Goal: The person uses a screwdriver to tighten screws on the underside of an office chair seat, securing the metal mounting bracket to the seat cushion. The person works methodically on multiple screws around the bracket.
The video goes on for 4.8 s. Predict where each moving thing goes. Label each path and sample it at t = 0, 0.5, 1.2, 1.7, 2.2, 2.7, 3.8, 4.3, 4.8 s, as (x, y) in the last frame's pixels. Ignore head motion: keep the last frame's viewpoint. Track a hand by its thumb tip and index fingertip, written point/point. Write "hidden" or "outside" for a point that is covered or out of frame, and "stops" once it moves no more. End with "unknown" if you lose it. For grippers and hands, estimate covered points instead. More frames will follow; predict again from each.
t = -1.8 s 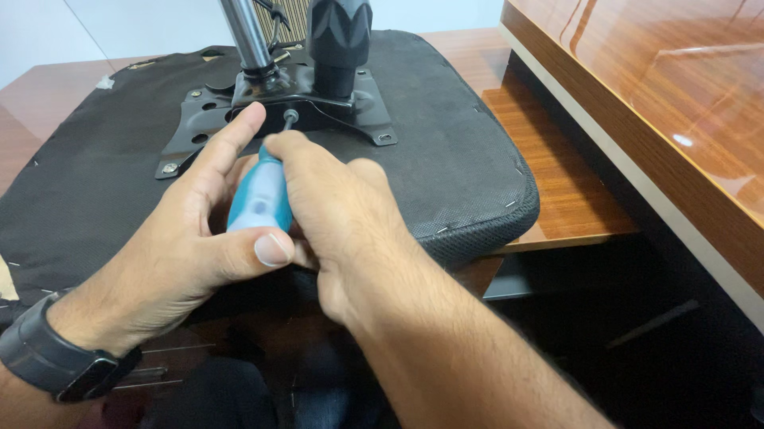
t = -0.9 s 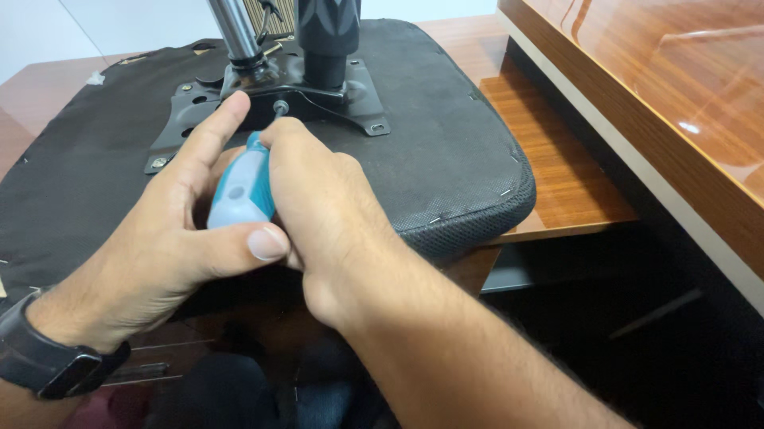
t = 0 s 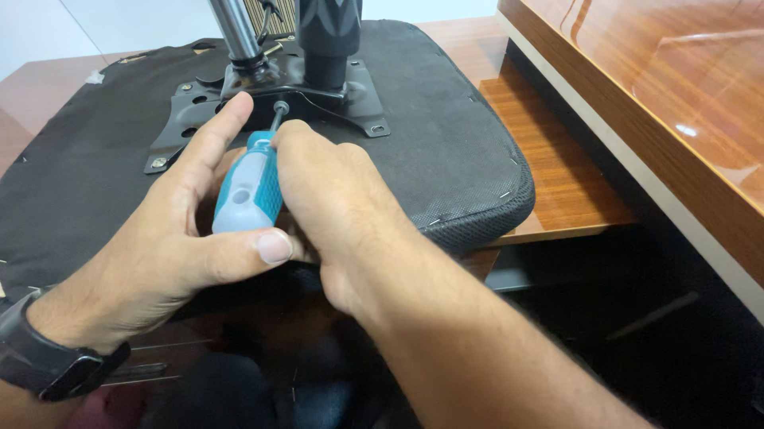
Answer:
teal and grey screwdriver: (251, 186) (239, 162) (257, 187) (253, 175) (243, 179) (243, 172) (251, 193) (251, 175) (248, 172)
left hand: (274, 248)/(236, 110) (250, 200)/(238, 114) (266, 223)/(235, 117) (272, 244)/(228, 107) (271, 233)/(235, 109) (256, 207)/(237, 115) (277, 235)/(230, 110) (277, 234)/(232, 104) (257, 209)/(229, 110)
right hand: (282, 130)/(253, 181) (276, 121)/(243, 150) (275, 163)/(249, 167) (274, 134)/(227, 151) (275, 130)/(258, 173) (280, 125)/(256, 167) (257, 133)/(261, 181) (271, 116)/(264, 166) (256, 110)/(246, 164)

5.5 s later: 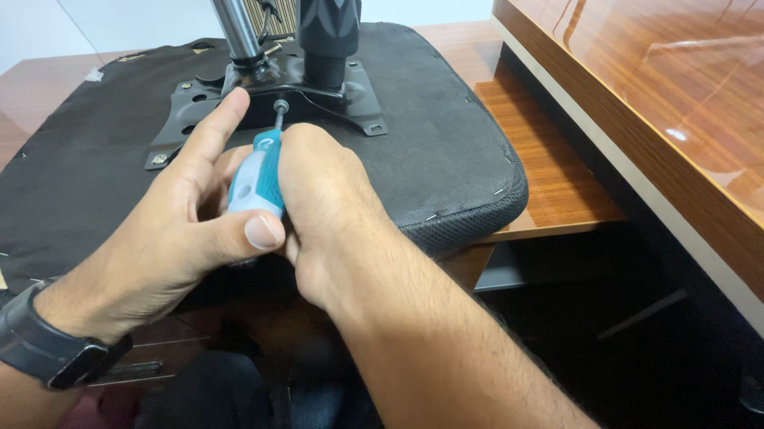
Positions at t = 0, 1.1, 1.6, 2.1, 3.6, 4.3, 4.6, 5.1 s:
left hand: (267, 225)/(230, 106) (260, 220)/(237, 103) (262, 222)/(232, 107) (264, 219)/(231, 105) (265, 226)/(231, 106) (272, 225)/(230, 104) (280, 246)/(232, 97) (266, 215)/(229, 103)
right hand: (283, 142)/(252, 156) (261, 113)/(250, 175) (248, 117)/(240, 167) (254, 124)/(253, 181) (264, 130)/(255, 188) (282, 133)/(260, 166) (289, 148)/(256, 161) (280, 124)/(249, 161)

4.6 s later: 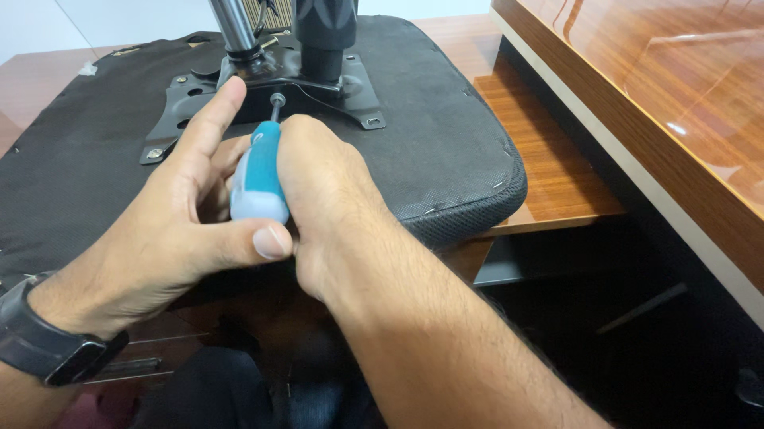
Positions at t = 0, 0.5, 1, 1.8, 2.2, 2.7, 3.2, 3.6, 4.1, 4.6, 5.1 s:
teal and grey screwdriver: (260, 170) (249, 159) (247, 159) (235, 166) (246, 191) (230, 188) (189, 203) (225, 179) (213, 189) (213, 189) (231, 177)
left hand: (278, 239)/(229, 89) (263, 208)/(226, 95) (254, 203)/(222, 96) (253, 196)/(280, 140) (215, 117)/(241, 131) (225, 133)/(244, 160) (239, 122)/(256, 155) (234, 113)/(263, 150) (232, 111)/(259, 160) (218, 118)/(241, 142) (233, 114)/(262, 164)
right hand: (287, 140)/(254, 154) (277, 116)/(247, 154) (285, 112)/(254, 158) (241, 103)/(243, 169) (266, 130)/(248, 178) (227, 137)/(227, 168) (235, 146)/(222, 169) (259, 105)/(243, 150) (214, 129)/(231, 180) (224, 125)/(222, 153) (244, 118)/(239, 155)

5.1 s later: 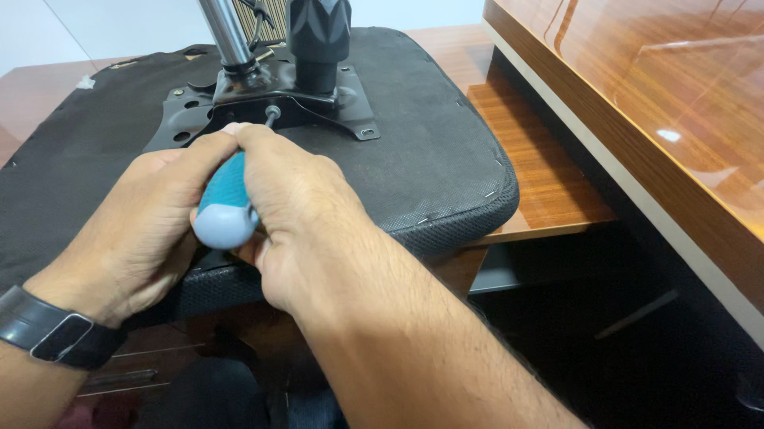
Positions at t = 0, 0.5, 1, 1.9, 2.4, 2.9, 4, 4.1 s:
teal and grey screwdriver: (228, 189) (243, 197) (248, 197) (230, 202) (242, 218) (241, 211) (230, 202) (245, 184)
left hand: (230, 128)/(259, 175) (234, 138)/(261, 186) (230, 148)/(257, 194) (236, 132)/(251, 193) (241, 140)/(266, 197) (226, 145)/(257, 195) (217, 119)/(256, 185) (224, 133)/(256, 192)
right hand: (241, 132)/(236, 168) (274, 146)/(247, 177) (266, 164)/(242, 176) (253, 142)/(249, 182) (249, 151)/(235, 201) (211, 157)/(237, 211) (240, 151)/(242, 190) (260, 140)/(241, 167)

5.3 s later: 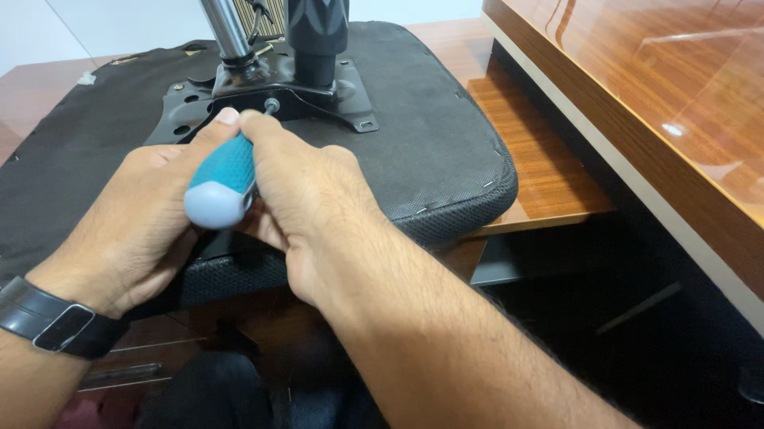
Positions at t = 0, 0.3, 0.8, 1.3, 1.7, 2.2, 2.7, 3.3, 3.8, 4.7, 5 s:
teal and grey screwdriver: (227, 170) (243, 173) (251, 190) (250, 191) (230, 190) (233, 181) (245, 192) (227, 174) (231, 183) (229, 194) (244, 194)
left hand: (214, 125)/(250, 183) (227, 124)/(251, 187) (229, 128)/(252, 190) (236, 127)/(261, 185) (227, 127)/(257, 185) (223, 125)/(257, 182) (228, 131)/(257, 184) (224, 119)/(262, 173) (224, 133)/(253, 189) (228, 130)/(259, 185) (233, 122)/(261, 173)
right hand: (249, 123)/(244, 168) (265, 132)/(254, 160) (246, 138)/(238, 170) (239, 127)/(249, 165) (243, 147)/(261, 190) (230, 138)/(244, 177) (236, 138)/(243, 181) (249, 131)/(248, 173) (241, 138)/(236, 172) (250, 137)/(243, 179) (246, 136)/(246, 184)

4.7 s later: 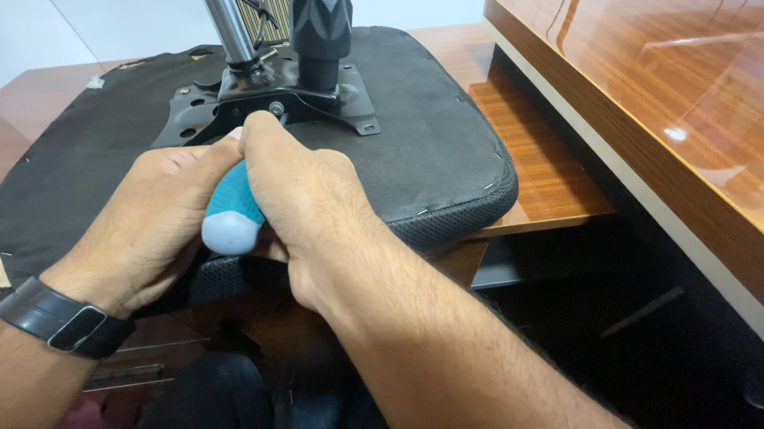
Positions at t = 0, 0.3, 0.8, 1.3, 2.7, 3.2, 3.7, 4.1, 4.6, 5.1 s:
teal and grey screwdriver: (236, 198) (252, 198) (260, 190) (252, 188) (236, 179) (240, 180) (233, 181) (246, 184) (245, 181) (250, 195)
left hand: (236, 135)/(266, 189) (242, 128)/(268, 177) (245, 130)/(270, 181) (232, 132)/(262, 182) (232, 132)/(261, 185) (233, 133)/(263, 184) (229, 128)/(260, 183) (234, 132)/(262, 191) (234, 133)/(261, 190) (238, 142)/(254, 200)
right hand: (258, 142)/(250, 183) (254, 141)/(253, 188) (267, 136)/(260, 173) (256, 131)/(255, 167) (242, 138)/(248, 175) (244, 132)/(252, 177) (234, 137)/(243, 188) (250, 126)/(249, 166) (270, 149)/(249, 159) (264, 165)/(246, 170)

